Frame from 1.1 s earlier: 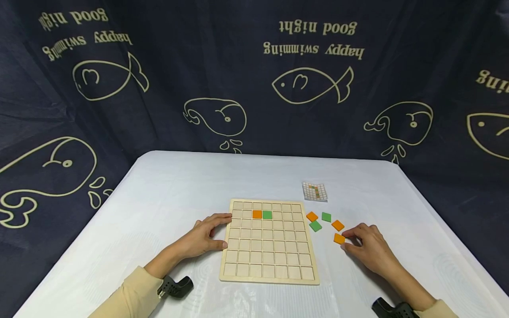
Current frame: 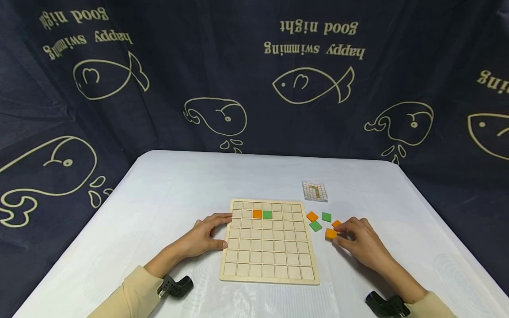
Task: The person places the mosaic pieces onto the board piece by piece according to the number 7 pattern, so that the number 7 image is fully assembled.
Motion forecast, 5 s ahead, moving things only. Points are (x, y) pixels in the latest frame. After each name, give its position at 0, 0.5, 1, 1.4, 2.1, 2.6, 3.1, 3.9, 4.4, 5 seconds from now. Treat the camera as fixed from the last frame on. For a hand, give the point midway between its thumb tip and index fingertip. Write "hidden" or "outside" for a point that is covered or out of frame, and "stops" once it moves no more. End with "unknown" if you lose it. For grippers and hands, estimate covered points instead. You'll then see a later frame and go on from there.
orange square mosaic tile: (331, 234) (311, 225) (298, 218) (291, 216) (282, 214) (280, 213) stops
right hand: (336, 237) (316, 228) (303, 221) (295, 218) (286, 216) (284, 216) stops

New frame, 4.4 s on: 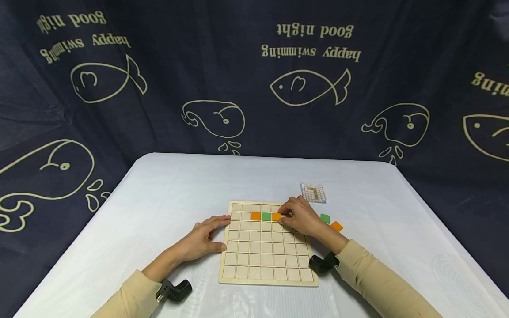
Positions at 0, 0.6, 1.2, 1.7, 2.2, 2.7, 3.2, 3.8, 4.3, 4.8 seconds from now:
right hand: (280, 219) (279, 219) (279, 219) (279, 219) (282, 217) (290, 216) (299, 218) (309, 225) (318, 225) (325, 221)

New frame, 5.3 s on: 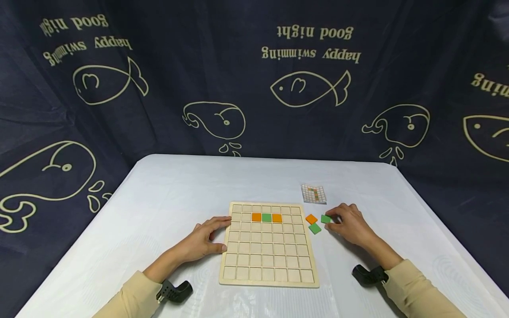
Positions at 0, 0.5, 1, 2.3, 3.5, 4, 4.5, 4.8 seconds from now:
green square mosaic tile: (326, 219) (326, 219) (326, 219) (324, 218) (299, 220) (288, 220) (283, 222) (280, 222)
right hand: (328, 221) (330, 222) (331, 221) (330, 220) (303, 223) (292, 223) (285, 224) (282, 225)

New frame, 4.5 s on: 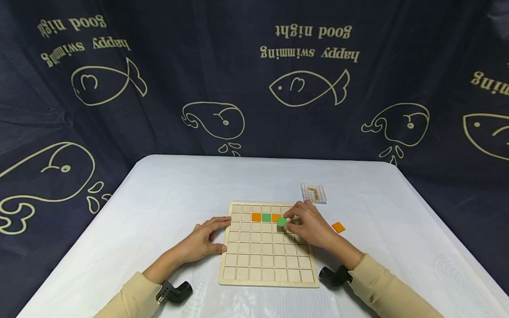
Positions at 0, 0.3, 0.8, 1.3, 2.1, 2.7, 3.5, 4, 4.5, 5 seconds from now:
right hand: (285, 224) (282, 225) (281, 225) (281, 227) (280, 230) (280, 229) (280, 227) (286, 222) (302, 218) (319, 220)

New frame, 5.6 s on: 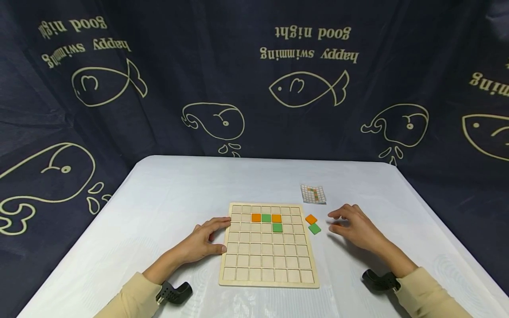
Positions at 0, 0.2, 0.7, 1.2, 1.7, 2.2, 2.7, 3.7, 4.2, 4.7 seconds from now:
orange square mosaic tile: (338, 227) (338, 227) (338, 227) (338, 227) (338, 229) (339, 230) (339, 230) (326, 226) (313, 223) (301, 223)
right hand: (332, 224) (335, 225) (341, 230) (340, 230) (341, 231) (344, 232) (344, 232) (331, 229) (317, 225) (304, 226)

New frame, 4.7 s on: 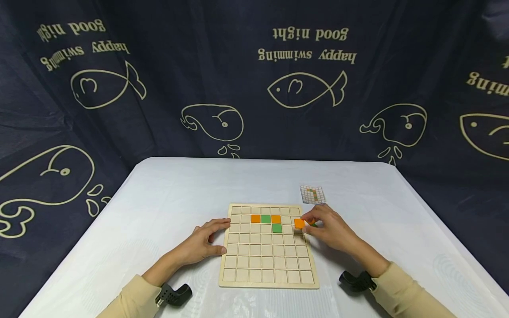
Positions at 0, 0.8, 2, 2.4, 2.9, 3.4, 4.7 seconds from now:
orange square mosaic tile: (300, 223) (286, 230) (279, 237) stops
right hand: (304, 226) (289, 233) (282, 239) (282, 239) (282, 241) (281, 241) (294, 232)

